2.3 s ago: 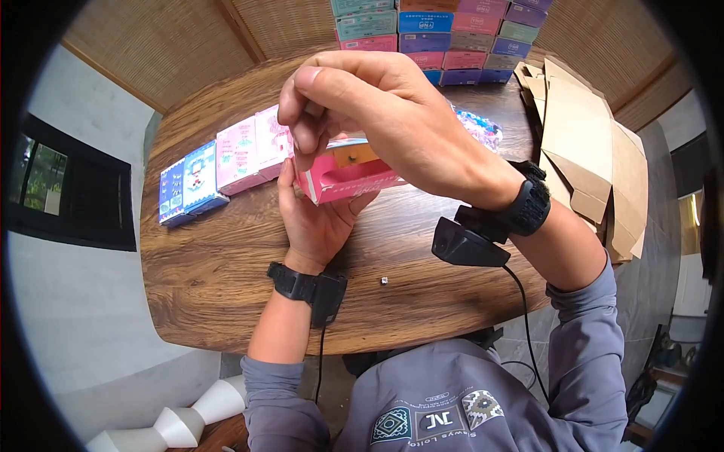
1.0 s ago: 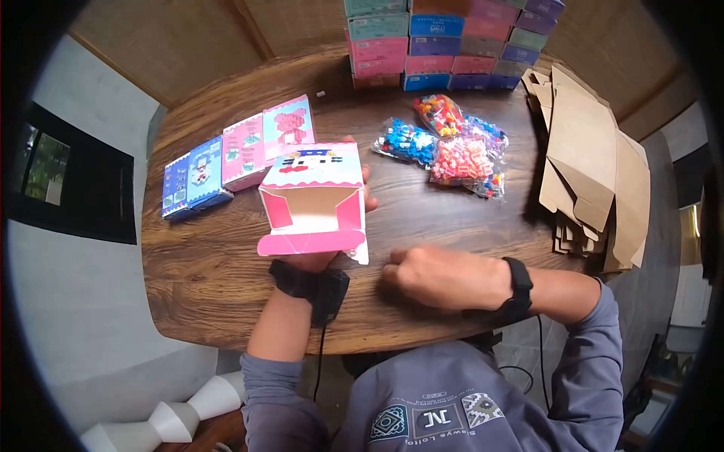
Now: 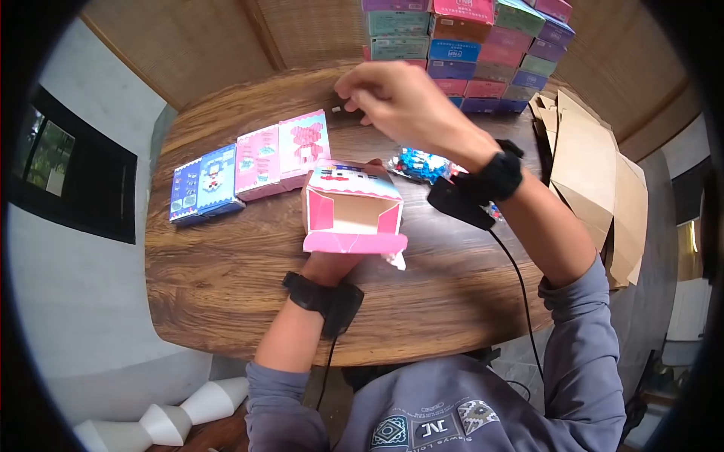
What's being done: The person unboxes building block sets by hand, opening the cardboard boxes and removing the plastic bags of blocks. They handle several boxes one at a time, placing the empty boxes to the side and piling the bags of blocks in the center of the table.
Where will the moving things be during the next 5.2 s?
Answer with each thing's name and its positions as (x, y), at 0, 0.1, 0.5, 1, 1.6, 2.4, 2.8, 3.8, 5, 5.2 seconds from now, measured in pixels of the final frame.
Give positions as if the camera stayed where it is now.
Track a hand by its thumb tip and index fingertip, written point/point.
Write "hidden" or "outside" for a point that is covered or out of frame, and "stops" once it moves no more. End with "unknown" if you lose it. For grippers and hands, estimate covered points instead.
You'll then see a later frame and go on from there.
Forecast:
pink box with white cat picture: (353, 206) (350, 207) (331, 209) (334, 217) (346, 219) (347, 212) (354, 201) (379, 201) (386, 194) (388, 197)
left hand: (362, 198)/(373, 177) (365, 206)/(376, 186) (314, 187)/(364, 166) (309, 181)/(368, 165) (361, 211)/(373, 189) (304, 172)/(365, 161) (307, 180)/(366, 163) (312, 174)/(374, 154) (326, 179)/(369, 155) (335, 179)/(378, 158)
right hand: (357, 93)/(345, 89) (346, 98)/(334, 89) (344, 116)/(338, 107) (350, 127)/(346, 122) (346, 218)/(338, 201) (387, 240)/(374, 203) (411, 247)/(396, 217) (406, 216)/(400, 184) (440, 221)/(441, 200) (427, 232)/(419, 196)

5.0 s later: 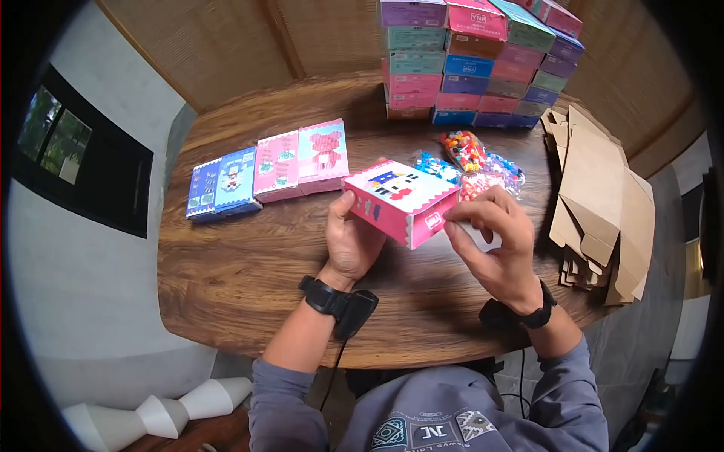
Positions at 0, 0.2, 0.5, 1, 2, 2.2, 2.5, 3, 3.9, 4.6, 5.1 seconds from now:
pink box with white cat picture: (400, 201) (402, 205) (402, 211) (405, 208) (392, 203) (400, 201) (398, 203) (420, 190) (176, 194) (175, 198) (195, 192)
left hand: (344, 185)/(385, 165) (353, 185)/(394, 168) (356, 184)/(394, 170) (355, 183)/(392, 170) (343, 178)/(392, 165) (345, 177)/(391, 168) (346, 177)/(391, 170) (363, 180)/(407, 174) (154, 222)/(165, 213) (159, 211)/(168, 209) (178, 207)/(181, 201)
right hand: (450, 229)/(452, 208) (438, 239)/(431, 204) (436, 253)/(436, 234) (443, 249)/(437, 217) (431, 216)/(424, 187) (425, 214)/(425, 173) (404, 238)/(404, 192) (445, 230)/(433, 202) (467, 262)/(460, 237) (469, 241)/(463, 231) (471, 242)/(465, 233)

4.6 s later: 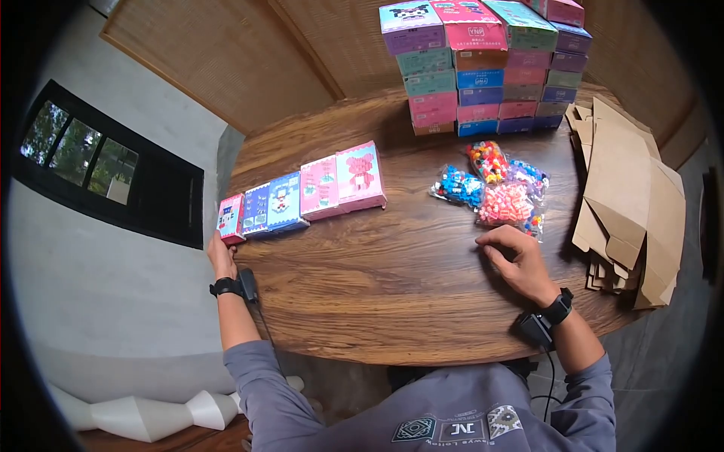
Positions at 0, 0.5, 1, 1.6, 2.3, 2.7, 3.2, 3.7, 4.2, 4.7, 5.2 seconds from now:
pink box with white cat picture: (231, 218) (248, 212) stops
pink box with bear picture: (360, 174) (360, 174) (360, 174) (387, 180) (375, 185) stops
purple and blue box with black character: (411, 25) (411, 25) (411, 25) (411, 25) (411, 25) (413, 23) (379, 76) (462, 212) (462, 234) (449, 247) (455, 242)
left hand: (216, 230)/(225, 228) (234, 226)/(236, 220) (376, 192)/(361, 140) (394, 217)/(404, 144) (409, 80)/(359, 46) (409, 22)/(396, 31) (347, 78)/(366, 77) (446, 236)/(420, 180) (419, 218)/(425, 193) (413, 257)/(441, 198) (406, 251)/(438, 184)
right hand: (489, 250)/(483, 240) (491, 251)/(485, 242) (492, 252)/(486, 243) (493, 253)/(487, 244) (495, 254)/(490, 245) (496, 253)/(491, 246) (497, 252)/(493, 242) (494, 259)/(490, 219) (490, 256)/(487, 215) (482, 262)/(472, 238) (493, 251)/(483, 229)

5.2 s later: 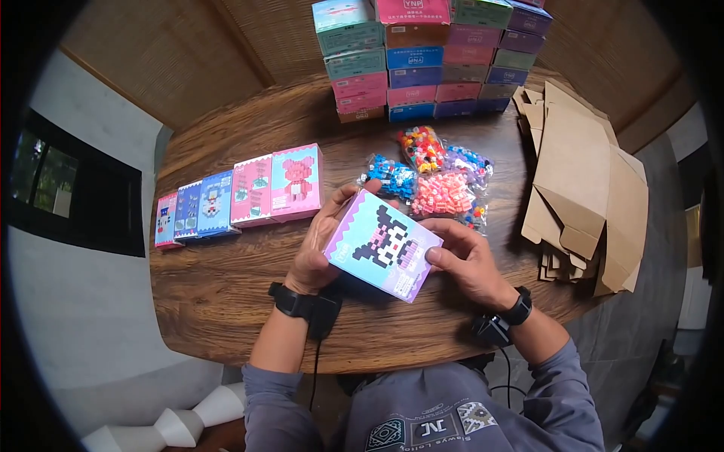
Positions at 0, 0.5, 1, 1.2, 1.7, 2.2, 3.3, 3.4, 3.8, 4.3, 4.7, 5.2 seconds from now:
purple and blue box with black character: (382, 245) (413, 243) (421, 248) (422, 250) (416, 254) (423, 231) (425, 242) (423, 248) (433, 244) (519, 195) (468, 213) (452, 220)
bag of black, yellow and red blocks: hidden hidden hidden hidden hidden hidden hidden hidden hidden (398, 233) (419, 244) (453, 263)
left hand: (321, 264)/(362, 178) (365, 257)/(383, 199) (373, 253)/(389, 203) (379, 258)/(393, 207) (377, 253)/(393, 215) (370, 231)/(373, 216) (391, 252)/(399, 233) (392, 254)/(399, 235) (379, 241)/(386, 236) (374, 229)/(370, 224) (368, 219)/(374, 210) (387, 223)/(387, 174)
right hand: (429, 253)/(417, 227) (456, 230)/(458, 198) (462, 228)/(465, 200) (462, 226)/(467, 202) (453, 233)/(460, 207) (464, 260)/(472, 179) (443, 294)/(470, 190) (443, 303)/(464, 198) (447, 299)/(481, 189) (565, 208)/(533, 177) (516, 234)/(485, 188) (497, 261)/(485, 168)

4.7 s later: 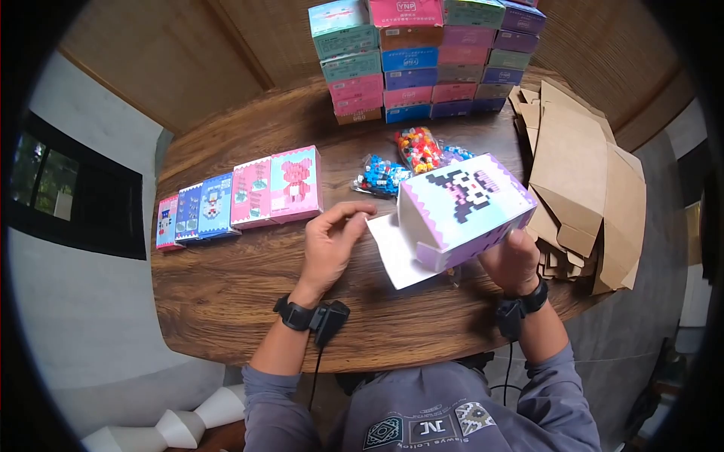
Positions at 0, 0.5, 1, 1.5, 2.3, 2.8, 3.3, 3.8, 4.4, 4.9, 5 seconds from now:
purple and blue box with black character: (464, 212) (444, 219) (461, 208) (448, 216) (177, 191) (158, 218) (166, 216) stops
bag of black, yellow and red blocks: (416, 243) (450, 259) stops
bright pink box with white lettering: (406, 11) (406, 11) (406, 11) (406, 11) (406, 11) (406, 11) (406, 11) (406, 11) (413, 2) (421, 16) (424, 41)
left hand: (365, 219)/(371, 210) (382, 222)/(382, 175) (397, 191)/(402, 149) (401, 193)/(408, 153) (158, 213)/(166, 207) (144, 226)/(151, 229) (144, 208)/(133, 210) (317, 41)/(295, 14) (398, 33)/outside (377, 30)/outside (373, 55)/(405, 16)
right hand: (511, 232)/(481, 187) (491, 259)/(479, 168) (503, 252)/(494, 160) (470, 264)/(486, 163) (461, 247)/(451, 188) (452, 249)/(440, 207) (448, 250)/(437, 217) (447, 238)/(437, 228) (448, 237)/(440, 226) (446, 236)/(438, 221) (448, 235)/(442, 209)

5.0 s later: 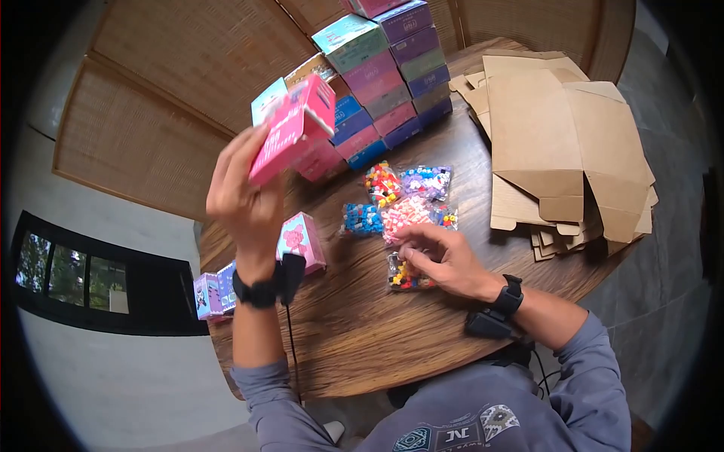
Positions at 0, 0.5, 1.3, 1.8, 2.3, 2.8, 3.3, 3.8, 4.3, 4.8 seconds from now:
bright pink box with white lettering: (294, 128) (396, 243) (385, 277) (359, 252) (376, 252) (387, 257) (379, 256) (368, 252) (339, 263) (331, 260)
left hand: (266, 160)/(265, 126) (385, 285)/(379, 272) (334, 293)/(353, 241) (326, 284)/(332, 240) (348, 289)/(335, 231) (366, 296)/(338, 231) (343, 288)/(341, 231) (313, 277)/(335, 242) (284, 274)/(320, 243) (290, 268)/(325, 241)
right hand: (408, 256)/(398, 235) (429, 224)/(396, 215) (412, 225)/(392, 241) (410, 243)/(406, 235) (409, 253)/(404, 239) (412, 275)/(405, 247) (415, 275)/(405, 255) (418, 252)/(415, 239) (430, 223)/(433, 213) (425, 231)/(419, 217)

